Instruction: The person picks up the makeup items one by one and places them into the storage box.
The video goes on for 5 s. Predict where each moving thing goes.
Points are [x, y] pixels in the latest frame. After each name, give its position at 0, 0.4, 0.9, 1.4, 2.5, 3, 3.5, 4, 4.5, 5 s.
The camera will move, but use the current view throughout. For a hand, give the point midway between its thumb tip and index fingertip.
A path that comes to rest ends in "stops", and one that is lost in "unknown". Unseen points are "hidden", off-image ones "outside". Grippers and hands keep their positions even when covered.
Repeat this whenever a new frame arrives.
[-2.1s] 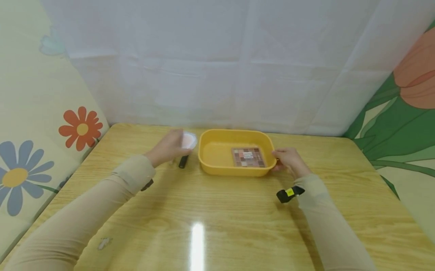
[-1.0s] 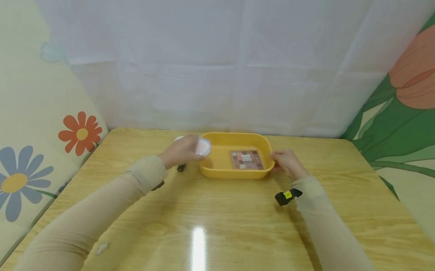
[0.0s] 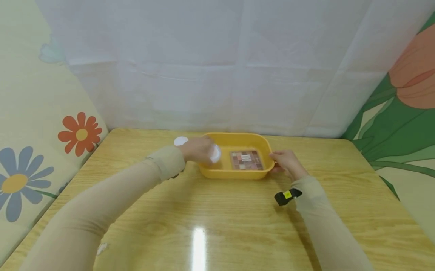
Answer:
round white compact with pink powder: [213, 154] [219, 158] [221, 161] [225, 164] [226, 165] [220, 165] stops
left hand: [215, 156] [219, 160] [223, 160] [223, 168] [233, 160] [222, 150] [209, 141] [201, 141] [193, 142] [189, 143]

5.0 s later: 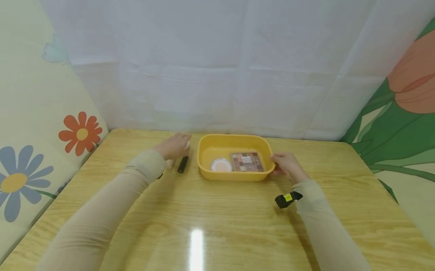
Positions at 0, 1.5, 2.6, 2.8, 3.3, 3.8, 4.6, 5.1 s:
left hand: [191, 144] [185, 142] [187, 143] [188, 143] [187, 145] [182, 140] [185, 141] [188, 139]

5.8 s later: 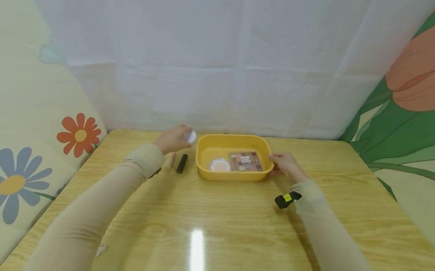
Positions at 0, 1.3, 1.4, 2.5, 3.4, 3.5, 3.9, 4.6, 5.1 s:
small white round jar: [190, 137] [209, 140] [210, 140] [218, 144] [217, 153] [217, 153] [213, 152] stops
left hand: [193, 137] [209, 143] [210, 144] [218, 148] [218, 154] [217, 154] [215, 151] [207, 147] [196, 145]

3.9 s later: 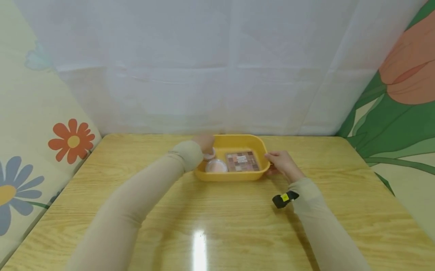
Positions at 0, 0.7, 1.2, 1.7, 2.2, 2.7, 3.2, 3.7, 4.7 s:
left hand: [211, 151] [202, 148] [190, 147] [184, 148] [178, 151] [173, 155] [169, 160] stops

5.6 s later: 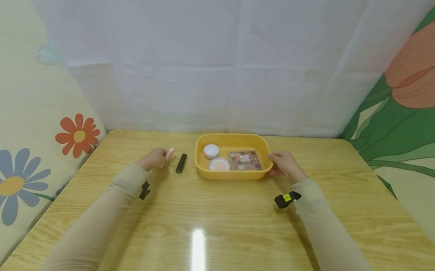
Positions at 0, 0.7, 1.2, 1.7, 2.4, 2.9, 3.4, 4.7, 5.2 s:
slim peach-pink makeup tube: [169, 154] [174, 152] [182, 149] [191, 147] [205, 146] [210, 145] [214, 144] [227, 146] hidden
left hand: [169, 160] [175, 158] [184, 153] [191, 151] [204, 149] [209, 149] [212, 150] [229, 148] unknown

